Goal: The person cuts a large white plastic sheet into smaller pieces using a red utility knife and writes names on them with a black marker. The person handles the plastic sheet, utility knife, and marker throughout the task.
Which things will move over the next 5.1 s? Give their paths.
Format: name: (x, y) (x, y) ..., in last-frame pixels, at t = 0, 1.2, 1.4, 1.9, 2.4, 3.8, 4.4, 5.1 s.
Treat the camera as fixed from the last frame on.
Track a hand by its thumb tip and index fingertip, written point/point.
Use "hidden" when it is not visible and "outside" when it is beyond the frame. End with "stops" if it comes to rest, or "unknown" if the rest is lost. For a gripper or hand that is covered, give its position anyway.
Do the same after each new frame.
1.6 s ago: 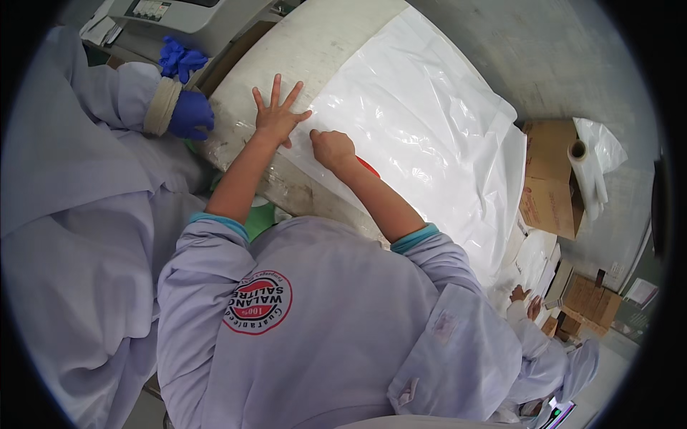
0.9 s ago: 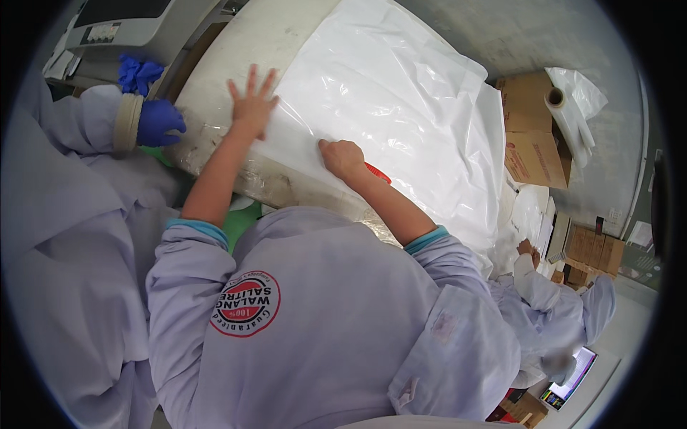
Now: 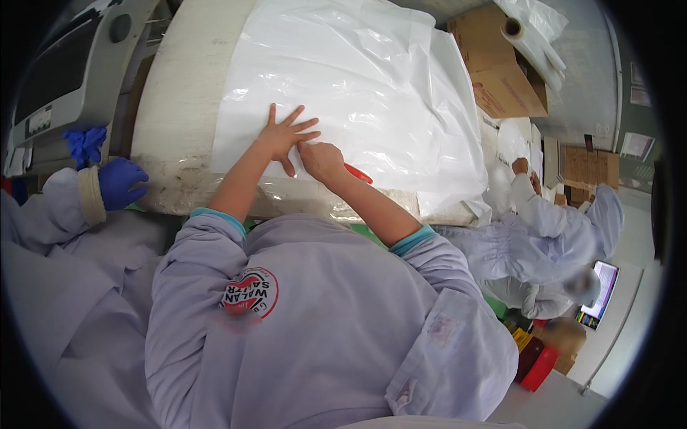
red utility knife: (343, 166) (369, 179) (374, 180) (409, 186) (420, 170) (276, 152) hidden hidden
large white plastic sheet: (349, 102) (349, 102) (349, 102) (371, 106) (371, 121) (336, 120) stops
small white plastic strip: hidden (163, 138) (99, 77) (128, 226) stops
left hand: (282, 177)/(317, 134) (124, 109)/(124, 110) (33, 96)/(33, 103) (246, 132)/(238, 100) (308, 156)/(294, 125) (231, 190)/(232, 148) (225, 191)/(221, 146) (217, 194)/(211, 145)
right hand: (306, 153)/(308, 153) (350, 161)/(376, 152) (355, 161)/(379, 153) (394, 185)/(412, 166) (407, 153)/(402, 147) (274, 159)/(273, 153) (233, 160)/(225, 153) (271, 157)/(272, 157)

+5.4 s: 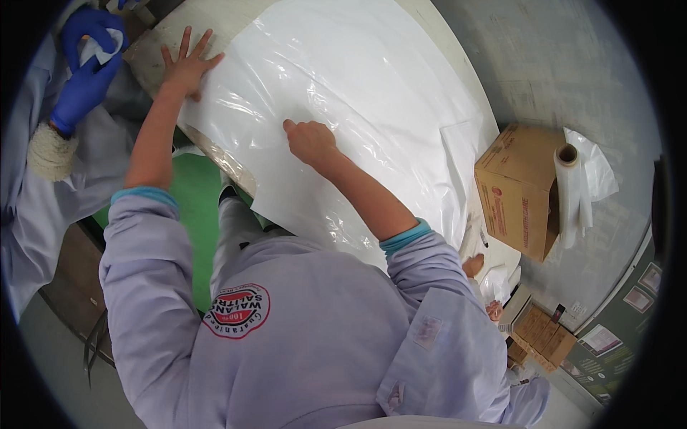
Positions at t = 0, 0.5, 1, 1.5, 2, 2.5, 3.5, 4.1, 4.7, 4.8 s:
red utility knife: hidden (367, 176) (434, 162) (392, 265) (422, 188) (392, 52) (401, 68) (445, 121) (442, 142) (446, 153)
large white plastic sheet: (343, 123) (343, 123) (343, 123) (366, 149) (374, 125) (415, 134) stops
left hand: (191, 101)/(222, 50) (257, 154)/(278, 87) (258, 156)/(278, 89) (264, 184)/(296, 126) (273, 68)/(286, 35) (282, 15)/outside (280, 9)/outside (275, 6)/outside (379, 94)/(424, 80) (380, 94)/(424, 79)
right hand: (296, 135)/(296, 136) (322, 160)/(320, 156) (406, 170)/(404, 172) (370, 258)/(398, 230) (420, 162)/(417, 168) (382, 41)/(389, 39) (373, 49)/(370, 49) (421, 99)/(417, 95) (428, 116)/(424, 115) (434, 128)/(430, 123)

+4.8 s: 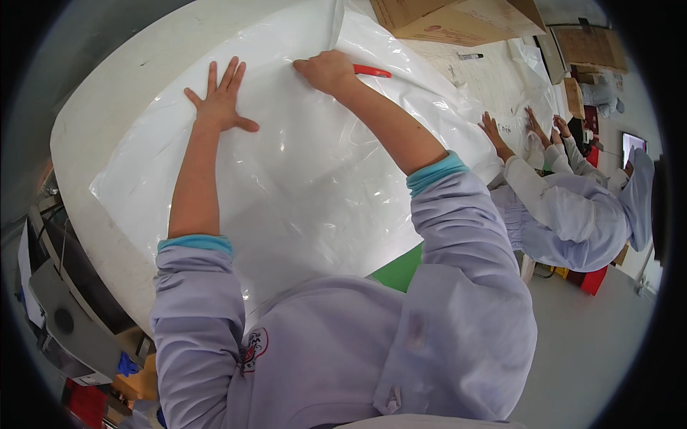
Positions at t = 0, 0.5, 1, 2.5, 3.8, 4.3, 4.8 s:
red utility knife: (351, 69) (355, 87) (387, 144) (382, 209) (392, 144) (391, 137) (459, 127)
large white plastic sheet: (301, 161) (301, 161) (301, 161) (301, 161) (394, 155) (396, 152) (420, 155)
left hand: (248, 133)/(242, 65) (292, 109)/(315, 50) (299, 106)/(313, 49) unknown
right hand: (312, 72)/(304, 70) (318, 76)/(318, 75) (354, 119)/(354, 116) (374, 168)/(372, 164) (373, 128)/(394, 113) (373, 122)/(387, 113) (445, 111)/(470, 94)

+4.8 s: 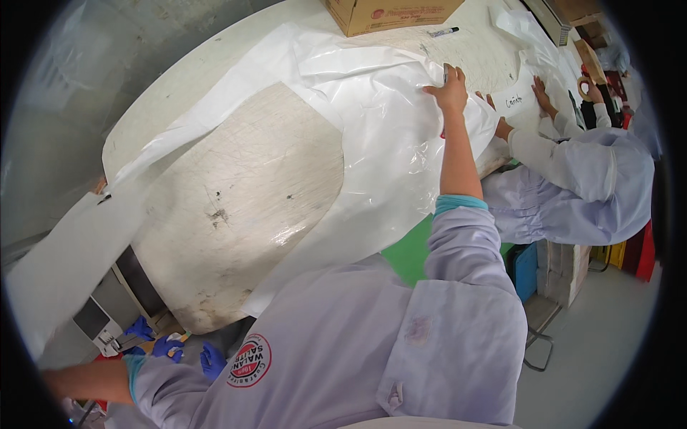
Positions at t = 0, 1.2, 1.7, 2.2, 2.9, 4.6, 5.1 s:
red utility knife: (445, 102) (439, 50) (341, 129) (330, 88) (340, 120) (307, 215) (306, 223)
large white plastic sheet: (386, 129) (376, 120) (382, 127) (360, 126) (365, 130) (361, 125) (361, 125)
wide white plastic cutout: hidden hidden hidden hidden (153, 368) (153, 317) (153, 317)
right hand: (425, 90)/(446, 66) (422, 29)/(428, 26) (350, 127)/(331, 125) (309, 103)/(296, 74) (316, 128)/(317, 120) (275, 198)/(281, 194) (274, 204)/(277, 203)

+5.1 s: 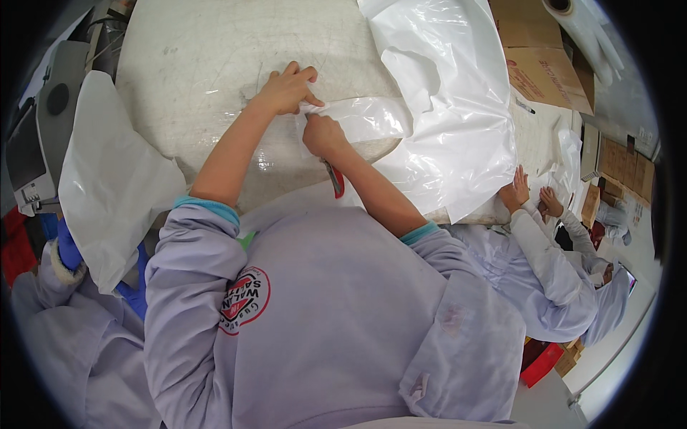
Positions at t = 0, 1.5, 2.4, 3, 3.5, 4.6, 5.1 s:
red utility knife: (330, 166) (366, 144) (441, 232) (461, 227) (451, 242) (461, 236) (463, 233)
large white plastic sheet: (445, 123) (429, 117) (462, 132) (470, 139) (469, 146) stops
left hand: (292, 114)/(320, 106) (314, 135)/(302, 126) (436, 181)/(435, 162) (448, 193)/(449, 177) (462, 179)/(457, 165) (458, 179)/(452, 156) (461, 192)/(456, 166)
right hand: (311, 128)/(312, 128) (335, 136)/(355, 121) (441, 215)/(440, 213) (464, 209)/(471, 203) (457, 223)/(453, 211) (465, 217)/(453, 221) (467, 213)/(457, 221)

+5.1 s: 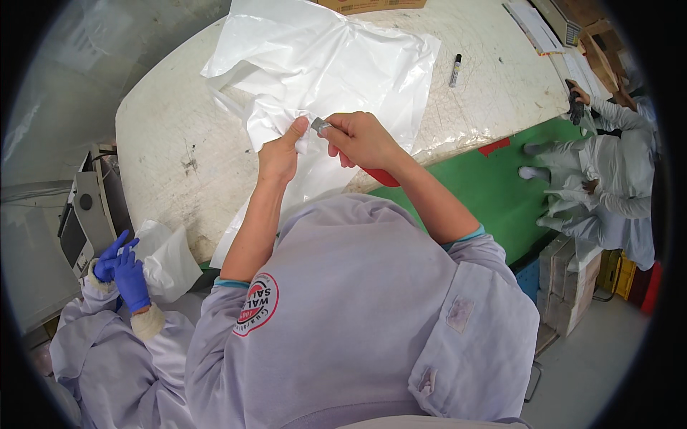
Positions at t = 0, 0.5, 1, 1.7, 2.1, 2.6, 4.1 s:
red utility knife: (355, 153) (331, 141) (307, 146) (276, 156) (457, 79) (501, 48) (521, 74)
large white plastic sheet: (322, 86) (321, 78) (303, 81) (256, 119) (263, 134) (319, 88) (318, 91)
left hand: (304, 119)/(292, 105) (287, 119)/(287, 110) (286, 156)/(270, 152) (235, 177)/(229, 171) (106, 198)/(111, 194) (289, 143)/(244, 106) (98, 174)/(96, 183)
right hand: (328, 130)/(333, 146) (299, 135)/(309, 126) (275, 152)/(292, 149) (258, 171)/(262, 162) (435, 41)/(440, 52) (480, 51)/(497, 44) (513, 46)/(524, 38)

